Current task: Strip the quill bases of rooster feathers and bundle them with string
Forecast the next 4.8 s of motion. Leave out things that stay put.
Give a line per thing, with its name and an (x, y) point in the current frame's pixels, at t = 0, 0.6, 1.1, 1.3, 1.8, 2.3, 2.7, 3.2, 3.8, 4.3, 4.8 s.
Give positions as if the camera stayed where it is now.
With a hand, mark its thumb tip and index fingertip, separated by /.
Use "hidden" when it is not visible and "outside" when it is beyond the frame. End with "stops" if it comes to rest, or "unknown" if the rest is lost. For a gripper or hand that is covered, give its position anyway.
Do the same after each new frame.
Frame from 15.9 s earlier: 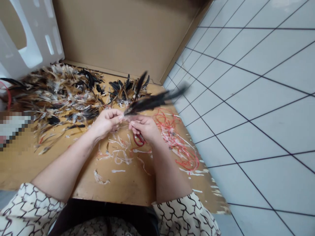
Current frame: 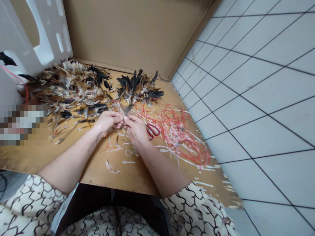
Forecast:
brown feather bunch: (127, 109) (130, 110) (128, 112) (127, 111) (131, 112) (133, 114) (132, 113) (132, 113) (131, 113) (129, 113) (128, 113)
left hand: (128, 118)/(123, 119) (113, 112)/(113, 113) (98, 107)/(98, 107) (105, 101)/(103, 102) (130, 116)/(124, 116) (131, 118)/(124, 118) (126, 119)/(125, 120) (120, 116)/(119, 117) (95, 116)/(98, 116) (123, 118)/(119, 117) (124, 122)/(120, 122)
right hand: (121, 116)/(124, 117) (124, 115)/(128, 119) (122, 118)/(127, 122) (122, 118)/(127, 122) (123, 118)/(127, 118) (124, 118)/(129, 120) (124, 117)/(127, 118) (125, 116)/(128, 120) (123, 117)/(126, 122) (122, 118)/(126, 123) (122, 119)/(125, 124)

